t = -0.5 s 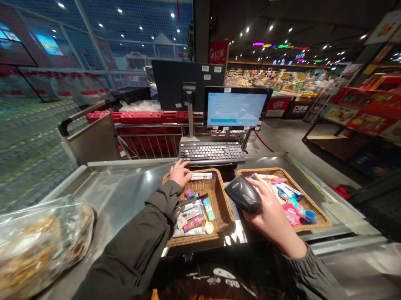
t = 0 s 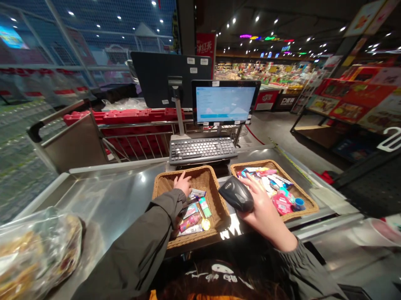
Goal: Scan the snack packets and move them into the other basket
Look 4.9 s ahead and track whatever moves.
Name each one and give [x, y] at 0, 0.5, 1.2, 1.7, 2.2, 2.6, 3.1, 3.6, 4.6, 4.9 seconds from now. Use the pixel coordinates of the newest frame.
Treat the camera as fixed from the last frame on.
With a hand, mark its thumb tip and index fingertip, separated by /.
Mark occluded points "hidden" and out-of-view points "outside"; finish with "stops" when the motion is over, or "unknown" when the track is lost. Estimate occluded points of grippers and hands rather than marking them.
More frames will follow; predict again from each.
black barcode scanner: [237, 194] [282, 195] [340, 201] [336, 196] [270, 188] [245, 192] [243, 194] [237, 195] [244, 196] [286, 197]
round red-lidded snack cup: [281, 203] [282, 203] [282, 202] [279, 181] [231, 150] [212, 151] [210, 152] [202, 169] [192, 206] [192, 205]
left hand: [191, 189]/[192, 192] [220, 185]/[220, 175] [279, 196]/[275, 195] [274, 177]/[270, 177] [222, 145]/[219, 146] [204, 147]/[202, 148] [202, 148]/[200, 150] [198, 165]/[195, 166] [192, 198]/[193, 196] [219, 195]/[220, 189]
right hand: [241, 207]/[234, 189] [280, 207]/[281, 187] [327, 207]/[341, 192] [323, 202]/[340, 184] [267, 198]/[266, 176] [248, 201]/[242, 180] [247, 204]/[240, 183] [241, 206]/[235, 187] [249, 208]/[243, 187] [283, 208]/[287, 190]

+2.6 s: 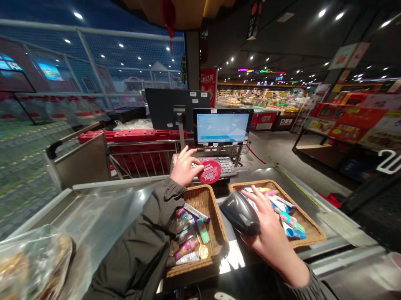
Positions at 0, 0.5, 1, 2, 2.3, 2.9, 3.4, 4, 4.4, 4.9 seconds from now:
black barcode scanner: [240, 213] [238, 216] [233, 217] [241, 219] [284, 221] [356, 235] [355, 229] [279, 201] [251, 198] [244, 202]
round red-lidded snack cup: [209, 171] [206, 173] [200, 189] [190, 229] stops
blue candy bottle: [298, 224] [298, 224] [298, 224] [298, 224] [298, 224] [298, 224] [296, 215] [240, 166] [224, 162] [220, 160]
left hand: [202, 167]/[200, 168] [200, 168]/[198, 170] [196, 184]/[193, 185] [190, 219]/[191, 217] [218, 217]/[219, 210] [291, 226]/[293, 226] [289, 215]/[290, 212] [228, 171]/[228, 167] [214, 166]/[214, 162] [209, 165]/[209, 160]
right hand: [244, 224]/[237, 201] [243, 227]/[235, 204] [238, 229]/[231, 208] [246, 232]/[239, 208] [282, 233]/[284, 213] [341, 239]/[362, 221] [342, 234]/[360, 217] [273, 213]/[276, 188] [250, 212]/[249, 190] [242, 213]/[240, 190]

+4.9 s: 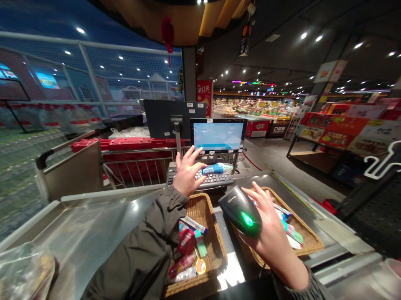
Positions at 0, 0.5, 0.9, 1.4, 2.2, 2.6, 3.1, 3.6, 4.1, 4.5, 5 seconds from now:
black barcode scanner: [241, 211] [239, 214] [230, 219] [225, 230] [311, 231] [327, 236] [322, 232] [309, 229] [280, 221] [240, 223] [230, 226]
blue candy bottle: [216, 168] [211, 177] [199, 205] [198, 248] hidden hidden hidden hidden hidden [195, 261] [195, 261]
white and purple candy stick: hidden hidden hidden hidden hidden hidden [256, 203] [256, 196] [235, 192] [208, 185] [195, 186]
left hand: [206, 173]/[206, 169] [203, 182]/[202, 176] [192, 209]/[191, 204] [193, 252]/[194, 244] [253, 224]/[247, 216] [277, 227]/[268, 223] [256, 223]/[251, 217] [254, 214]/[251, 212] [225, 195]/[220, 194] [198, 190]/[195, 189] [186, 193]/[182, 190]
right hand: [239, 223]/[237, 199] [238, 227]/[237, 201] [232, 233]/[227, 210] [229, 245]/[223, 225] [303, 242]/[310, 221] [319, 246]/[325, 225] [316, 241]/[320, 220] [303, 239]/[309, 220] [277, 233]/[277, 210] [243, 235]/[237, 213] [233, 240]/[225, 219]

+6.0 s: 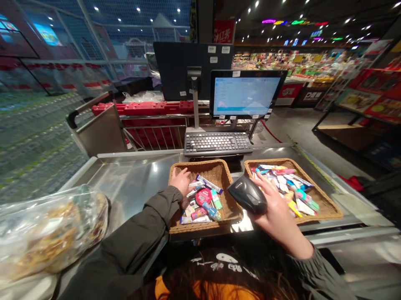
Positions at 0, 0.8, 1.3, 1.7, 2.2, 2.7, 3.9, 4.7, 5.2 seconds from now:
black barcode scanner: [247, 195] [306, 194] [358, 207] [353, 202] [348, 197] [343, 197] [253, 193] [238, 200] [258, 201]
small pink and white snack packet: hidden hidden hidden hidden [276, 170] [272, 168] [230, 147] [196, 191] hidden
left hand: [195, 187]/[190, 187] [219, 204]/[222, 190] [284, 188]/[275, 179] [295, 192]/[284, 181] [279, 180]/[277, 180] [271, 164]/[271, 168] [215, 147]/[215, 152] [194, 189]/[196, 192] [215, 191]/[215, 181]
right hand: [250, 206]/[244, 189] [300, 205]/[307, 187] [346, 214]/[360, 197] [345, 210]/[355, 195] [340, 204]/[349, 189] [334, 204]/[345, 189] [257, 204]/[250, 184] [243, 211]/[235, 193] [262, 213]/[257, 194]

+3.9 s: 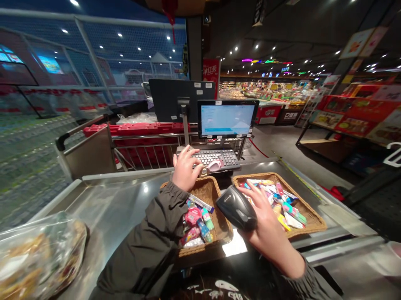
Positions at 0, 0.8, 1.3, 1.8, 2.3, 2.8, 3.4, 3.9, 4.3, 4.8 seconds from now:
black barcode scanner: [236, 208] [224, 217] [244, 217] [314, 217] [323, 214] [300, 205] [267, 184] [256, 186] [249, 187] [238, 190]
small pink and white snack packet: [215, 165] [186, 211] hidden hidden hidden hidden hidden hidden hidden hidden
multicolored striped candy packet: hidden hidden hidden hidden [273, 207] [250, 175] [224, 151] [218, 150] [213, 155] [201, 176]
left hand: [201, 165]/[201, 170] [184, 209]/[186, 212] [205, 209]/[204, 199] [274, 211]/[266, 211] [274, 206]/[271, 207] [237, 175]/[235, 181] [209, 158]/[208, 162] [202, 158]/[202, 161] [199, 163]/[198, 166] [190, 179]/[188, 184]
right hand: [241, 219]/[233, 199] [229, 228]/[221, 209] [249, 229]/[242, 209] [306, 225]/[314, 208] [317, 222]/[326, 205] [296, 213]/[300, 198] [261, 195]/[265, 177] [253, 198]/[251, 179] [251, 200]/[246, 179] [242, 202]/[236, 184]

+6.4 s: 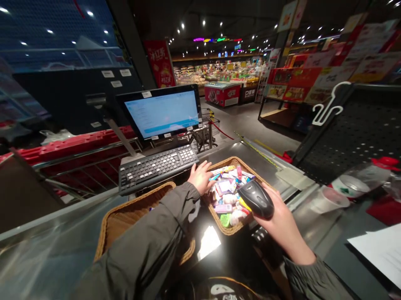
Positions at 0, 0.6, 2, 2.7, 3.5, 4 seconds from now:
black barcode scanner: [256, 199] [262, 194] [172, 222] [169, 223] [188, 221] [220, 210]
yellow striped candy packet: hidden [228, 168] [122, 189] [127, 202] [157, 230] hidden
left hand: [214, 182]/[213, 178] [223, 168]/[224, 169] [95, 199]/[102, 199] [108, 207]/[111, 210] [146, 226]/[150, 227] [171, 207]/[171, 199]
right hand: [254, 209]/[255, 188] [261, 204]/[262, 184] [179, 234]/[164, 215] [176, 237]/[163, 217] [193, 233]/[184, 213] [223, 223]/[217, 204]

